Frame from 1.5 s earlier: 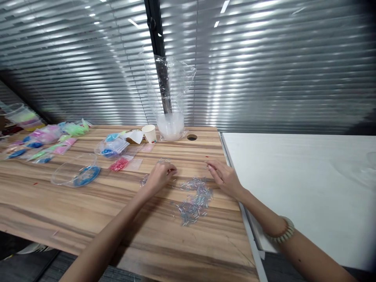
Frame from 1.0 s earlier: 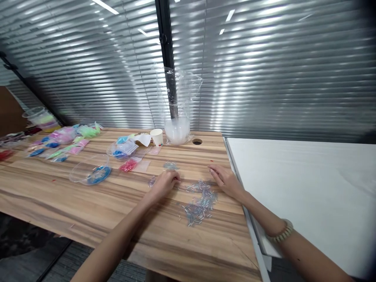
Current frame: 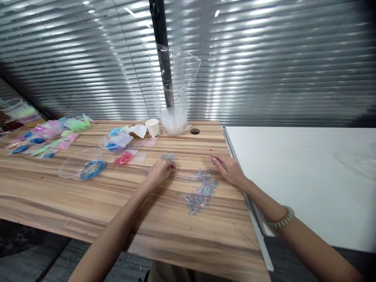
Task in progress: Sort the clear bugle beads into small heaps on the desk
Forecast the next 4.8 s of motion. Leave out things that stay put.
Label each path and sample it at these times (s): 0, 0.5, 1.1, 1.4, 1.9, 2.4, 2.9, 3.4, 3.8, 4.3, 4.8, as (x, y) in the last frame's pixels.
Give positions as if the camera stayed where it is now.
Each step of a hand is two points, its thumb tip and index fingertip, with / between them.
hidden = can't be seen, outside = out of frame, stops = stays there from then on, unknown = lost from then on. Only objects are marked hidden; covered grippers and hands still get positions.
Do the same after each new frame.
clear bugle bead: hidden (181, 197) (184, 193) (175, 171) (167, 156) hidden hidden hidden hidden hidden hidden
clear bugle bead: hidden hidden hidden hidden hidden hidden (181, 202) (179, 194) (157, 177) hidden hidden
clear bugle bead: hidden hidden hidden hidden hidden hidden hidden (180, 203) (180, 203) (184, 215) (179, 193)
left hand: (174, 169)/(176, 171) (181, 199)/(182, 193) (182, 191)/(184, 193) (171, 170)/(175, 172) (166, 158)/(169, 157) (176, 165)/(178, 163) (180, 205)/(182, 204) (175, 193)/(178, 195) (152, 174)/(157, 177) (182, 217)/(183, 206) (174, 188)/(179, 194)

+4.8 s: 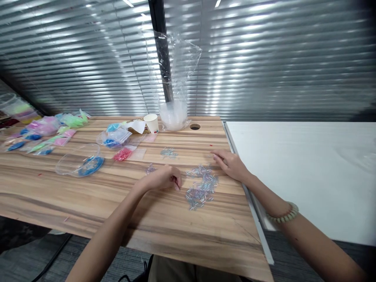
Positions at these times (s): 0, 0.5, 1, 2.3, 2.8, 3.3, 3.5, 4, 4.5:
clear bugle bead: (179, 190) (187, 166) (194, 154) hidden hidden hidden hidden hidden hidden
clear bugle bead: hidden hidden hidden (183, 179) (159, 174) hidden hidden hidden hidden
left hand: (173, 185)/(179, 190) (185, 167)/(188, 164) (195, 157)/(194, 152) (180, 179)/(181, 179) (157, 174)/(159, 175) (190, 172)/(189, 170) (193, 176)/(190, 172) (195, 177)/(193, 174) (196, 175)/(193, 173)

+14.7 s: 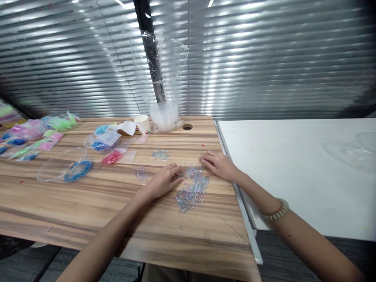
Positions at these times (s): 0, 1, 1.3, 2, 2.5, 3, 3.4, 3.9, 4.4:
clear bugle bead: hidden hidden hidden hidden (183, 179) (178, 181) (169, 184) hidden hidden
left hand: (184, 178)/(184, 177) (184, 179)/(184, 177) (184, 179)/(184, 177) (184, 179)/(184, 177) (184, 179)/(184, 177) (177, 181)/(177, 178) (168, 183)/(170, 177) (178, 180)/(180, 176) (181, 182)/(185, 175)

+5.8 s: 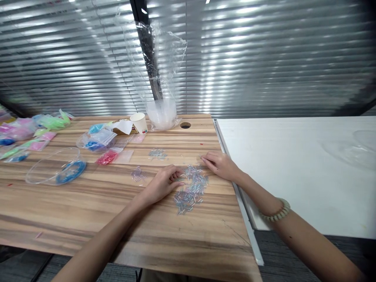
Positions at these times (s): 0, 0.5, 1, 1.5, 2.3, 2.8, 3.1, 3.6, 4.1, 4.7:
pinch of clear bugle beads: (182, 183) (181, 183) (183, 182) (180, 183) (162, 164) (159, 160) (161, 161) (163, 161) stops
left hand: (182, 183)/(184, 177) (179, 183)/(184, 179) (181, 182)/(186, 180) (181, 183)/(183, 183) (162, 165)/(164, 165) (156, 161)/(160, 162) (159, 164)/(163, 167) (161, 163)/(165, 163) (164, 165)/(166, 165) (165, 164)/(166, 165)

